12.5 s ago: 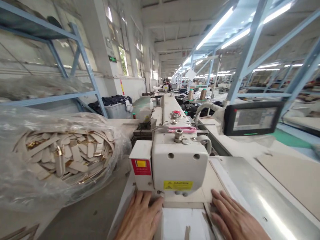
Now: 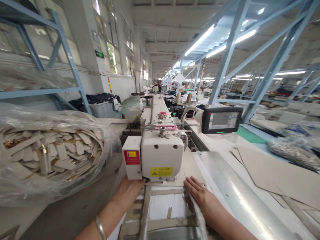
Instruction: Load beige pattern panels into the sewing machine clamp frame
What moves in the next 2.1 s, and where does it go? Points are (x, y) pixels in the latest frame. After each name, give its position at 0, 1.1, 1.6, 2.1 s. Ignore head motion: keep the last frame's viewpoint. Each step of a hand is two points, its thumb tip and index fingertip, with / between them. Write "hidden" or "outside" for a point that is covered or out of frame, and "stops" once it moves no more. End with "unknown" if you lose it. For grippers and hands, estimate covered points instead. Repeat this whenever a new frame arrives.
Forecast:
beige pattern panel: (182, 173) (181, 174) (177, 179) (180, 178)
right hand: (192, 195)/(184, 181) (198, 200)/(191, 182) (192, 205)/(186, 191) (189, 197)/(185, 185)

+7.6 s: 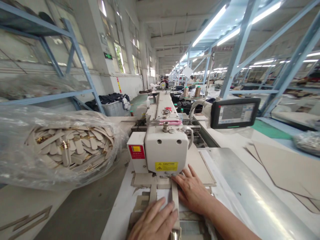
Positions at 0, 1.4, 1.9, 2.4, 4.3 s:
beige pattern panel: (189, 170) (188, 170) (188, 171) (185, 176) outside
beige strap with gold fittings: (175, 203) (175, 202) (176, 203) (171, 201) outside
left hand: (166, 225)/(177, 217) (170, 224)/(173, 212) unknown
right hand: (179, 191)/(171, 180) (177, 196)/(169, 186) (178, 199)/(169, 191) (199, 204)/(185, 192) outside

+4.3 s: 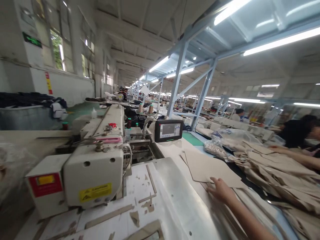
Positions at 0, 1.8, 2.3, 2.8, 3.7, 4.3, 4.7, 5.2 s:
beige pattern panel: (210, 167) (198, 171) stops
beige pattern panel: hidden (167, 197) (130, 196) (128, 192) (128, 191) (126, 192) (127, 191) (126, 194)

